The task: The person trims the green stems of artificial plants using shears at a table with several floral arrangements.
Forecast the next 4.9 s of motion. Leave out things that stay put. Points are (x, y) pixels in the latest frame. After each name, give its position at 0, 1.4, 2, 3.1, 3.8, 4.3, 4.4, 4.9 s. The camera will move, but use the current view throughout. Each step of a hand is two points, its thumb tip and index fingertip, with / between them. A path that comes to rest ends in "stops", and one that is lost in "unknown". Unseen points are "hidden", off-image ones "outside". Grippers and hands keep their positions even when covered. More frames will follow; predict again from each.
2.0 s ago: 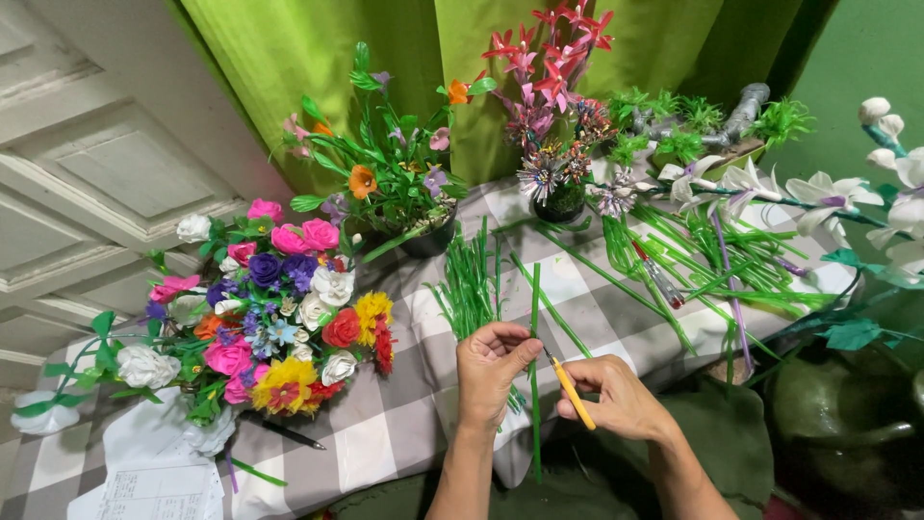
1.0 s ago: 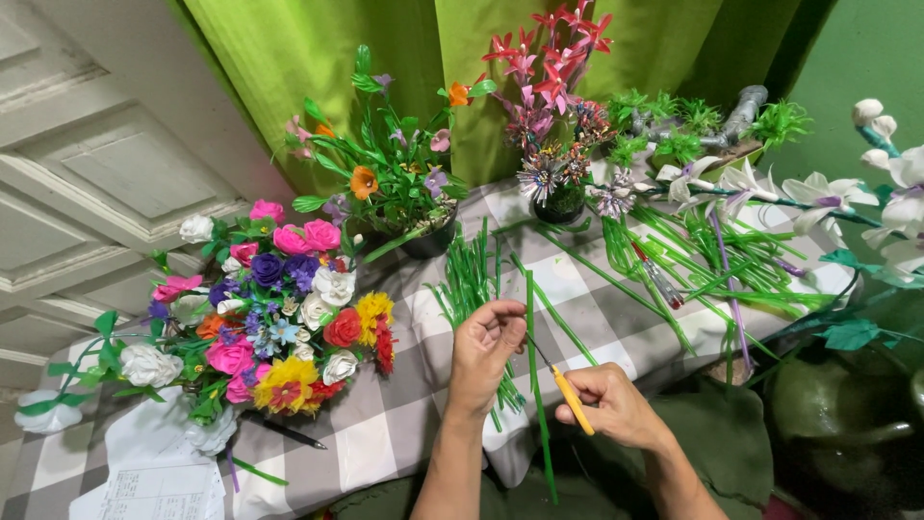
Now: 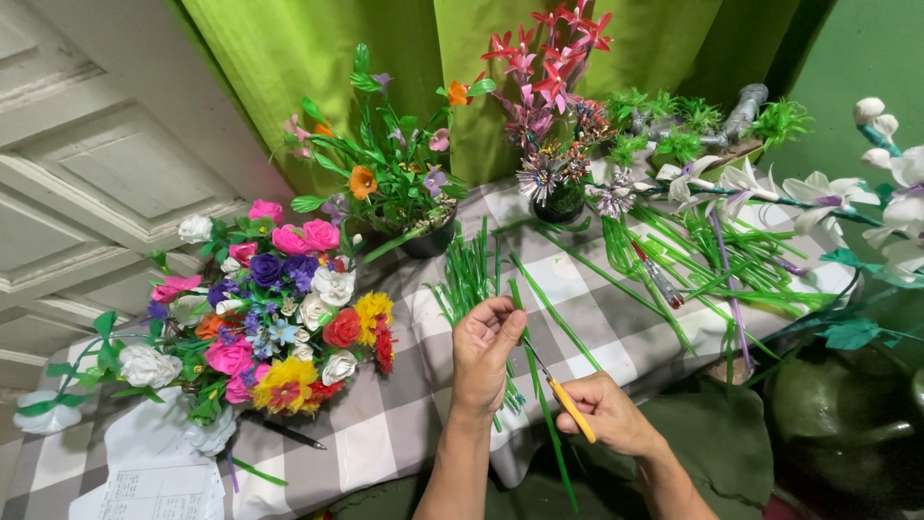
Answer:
yellow-handled scissors: (560, 394) (571, 395) (572, 395) (570, 390) (571, 390) (576, 392) (586, 383) (572, 377)
green plastic stem strip: (540, 394) (567, 402) (563, 399) (564, 392) (563, 390) (558, 386) (552, 383) (553, 397)
left hand: (524, 315)/(518, 307) (529, 323)/(522, 313) (528, 324)/(519, 317) (531, 318)/(522, 315) (528, 324)/(531, 310) (522, 322)/(511, 298) (519, 325)/(507, 303) (547, 343)/(533, 325)
right hand: (554, 423)/(590, 418) (568, 427)/(606, 414) (565, 424)/(602, 416) (562, 415)/(599, 410) (566, 413)/(594, 414) (572, 420)/(597, 418) (578, 408)/(600, 412) (562, 401)/(588, 398)

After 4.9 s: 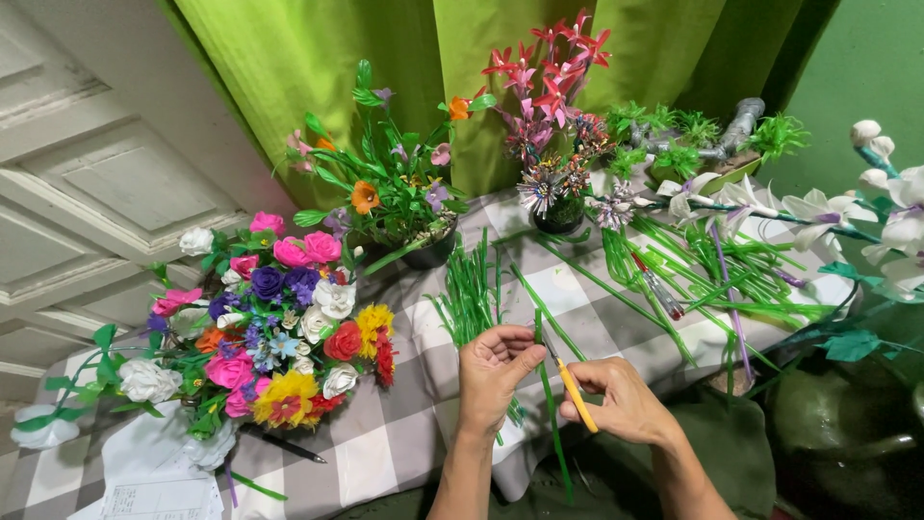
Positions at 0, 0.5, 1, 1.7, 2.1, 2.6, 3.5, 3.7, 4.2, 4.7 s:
green plastic stem strip: (552, 406) (551, 406) (551, 408) (545, 415) (549, 419) (560, 422) stops
left hand: (545, 352)/(532, 334) (544, 349)/(532, 333) (544, 350)/(531, 335) (529, 328)/(529, 322) (527, 327)/(525, 322) (528, 329)/(526, 325) (524, 331)/(522, 327) stops
right hand: (561, 410)/(587, 406) (556, 411)/(589, 409) (555, 410)/(596, 407) (553, 425)/(598, 418) (559, 427)/(591, 424) (557, 429)/(591, 426) (570, 430)/(592, 428) stops

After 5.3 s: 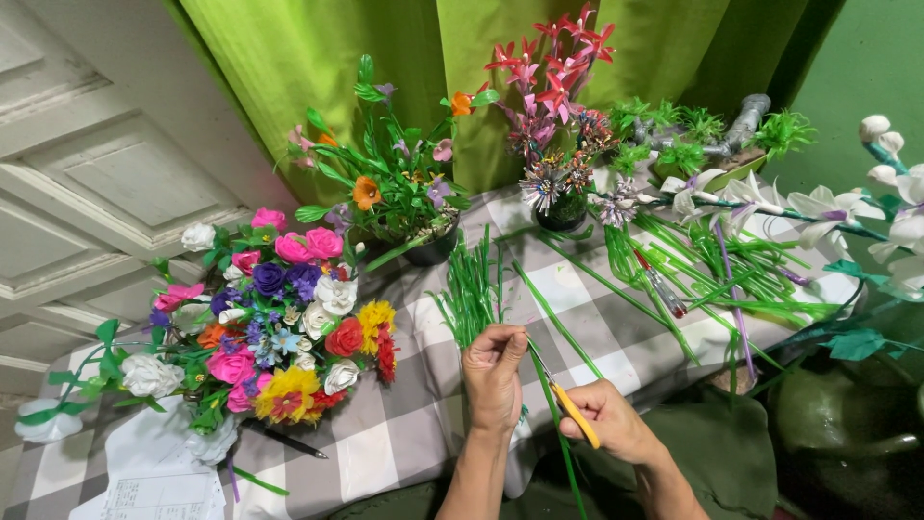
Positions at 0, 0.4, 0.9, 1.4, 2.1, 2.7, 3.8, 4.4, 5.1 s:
yellow-handled scissors: (563, 399) (560, 398) (559, 397) (558, 395) (559, 359) (600, 336) (615, 302) (607, 356) (600, 349)
green plastic stem strip: (557, 423) (555, 424) (556, 425) (557, 421) (563, 398) (545, 357) (561, 329) stops
green plastic stem strip: (606, 283) (606, 283) (606, 283) (606, 283) (606, 283) (606, 283) (604, 290) (575, 354) (552, 254)
left hand: (525, 336)/(519, 331) (522, 335)/(517, 330) (522, 334)/(517, 329) (523, 330)/(517, 323) (548, 353)/(541, 335) (530, 318)/(524, 307) (560, 339)/(551, 311) (568, 347)/(567, 344) (558, 380)/(551, 367)
right hand: (557, 426)/(593, 422) (553, 426)/(588, 425) (549, 423)/(585, 423) (547, 419)/(584, 421) (548, 378)/(569, 392) (594, 364)/(613, 369) (627, 321)/(634, 302) (571, 372)/(581, 360) (565, 359)/(575, 338)

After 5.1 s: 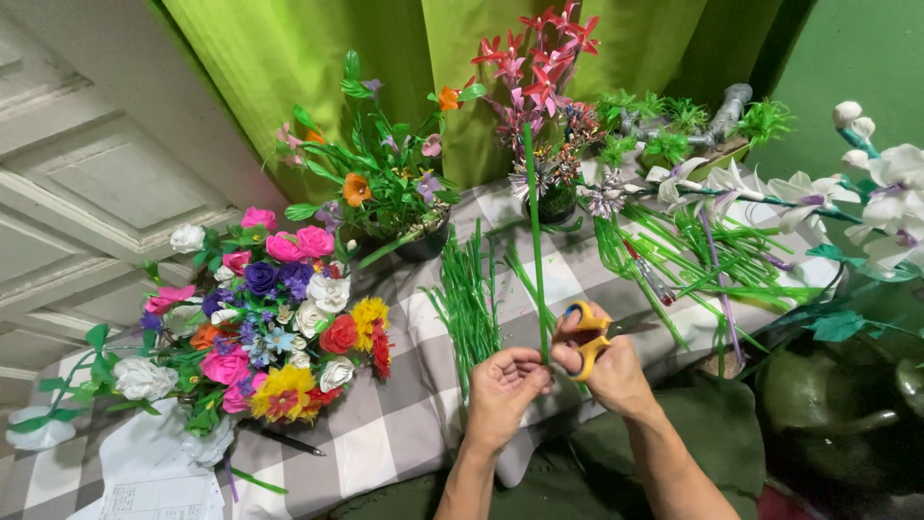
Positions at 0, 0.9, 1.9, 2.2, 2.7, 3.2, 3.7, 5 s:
yellow-handled scissors: (589, 339) (564, 395) (563, 399) (563, 399) (566, 400) stops
green plastic stem strip: (537, 246) (534, 231) (501, 246) (493, 248) (492, 253) (486, 258) (487, 264) (477, 289)
left hand: (549, 372)/(542, 359) (539, 365)/(533, 357) (534, 320)/(533, 315) (532, 321)/(528, 319) (536, 322)/(529, 326) (535, 320)/(526, 325) (528, 320)/(520, 320) (525, 324)/(518, 321)
right hand: (555, 351)/(565, 329) (546, 424)/(582, 400) (546, 428)/(589, 409) (547, 427)/(590, 410) (550, 428)/(586, 415) (556, 423)/(600, 407) (560, 431)/(602, 411) (561, 430)/(601, 412)

